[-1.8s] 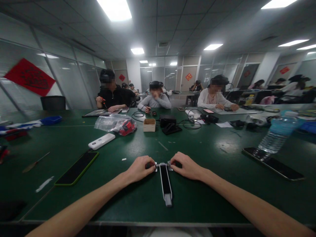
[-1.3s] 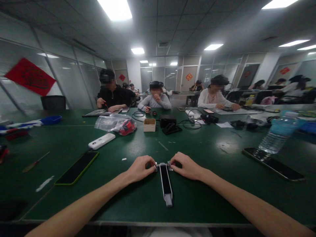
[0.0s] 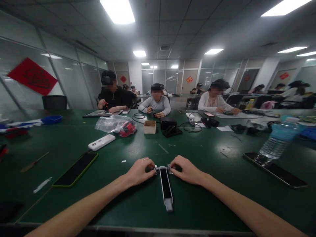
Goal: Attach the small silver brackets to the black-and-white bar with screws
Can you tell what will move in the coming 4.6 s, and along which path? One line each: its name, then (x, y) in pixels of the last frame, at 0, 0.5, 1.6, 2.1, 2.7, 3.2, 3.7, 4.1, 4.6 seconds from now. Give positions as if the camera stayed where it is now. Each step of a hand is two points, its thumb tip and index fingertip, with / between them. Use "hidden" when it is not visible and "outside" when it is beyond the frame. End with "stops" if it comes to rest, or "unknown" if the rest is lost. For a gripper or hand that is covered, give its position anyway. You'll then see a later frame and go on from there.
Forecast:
black-and-white bar: (165, 186) (165, 186) (167, 187) (220, 139) (227, 143) (224, 142) stops
small silver bracket: (156, 170) (155, 169) (152, 171) (213, 132) (218, 139) stops
left hand: (155, 171)/(155, 169) (155, 172)/(155, 170) (149, 156)/(149, 161) (149, 155)/(148, 161) (151, 156)/(150, 161) (151, 158)/(150, 163) (151, 159)/(151, 163) stops
right hand: (171, 169)/(171, 169) (171, 170)/(171, 169) (159, 180)/(162, 171) (213, 136)/(217, 135) (225, 140)/(222, 136) (225, 142)/(219, 137) stops

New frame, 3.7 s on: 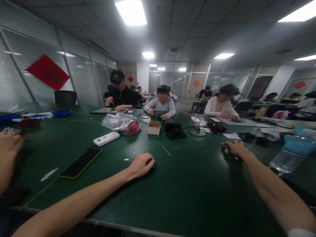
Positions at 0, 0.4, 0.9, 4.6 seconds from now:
black-and-white bar: (230, 149) (230, 149) (230, 149) (238, 151)
right hand: (232, 149)/(225, 144) (232, 149)/(225, 143) (231, 150)/(225, 144) (232, 146)/(240, 146)

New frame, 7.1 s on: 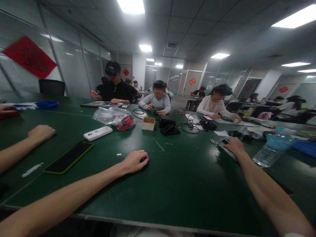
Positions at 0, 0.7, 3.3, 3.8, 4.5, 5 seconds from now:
black-and-white bar: (227, 149) (226, 148) hidden hidden (160, 176) (156, 176)

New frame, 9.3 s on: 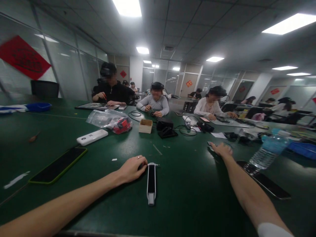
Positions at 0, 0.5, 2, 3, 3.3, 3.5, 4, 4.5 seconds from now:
small silver bracket: (209, 144) hidden (171, 163) stops
bunch of small screws: hidden hidden (214, 155) (199, 164) (190, 168) (190, 164) (185, 160) (183, 160)

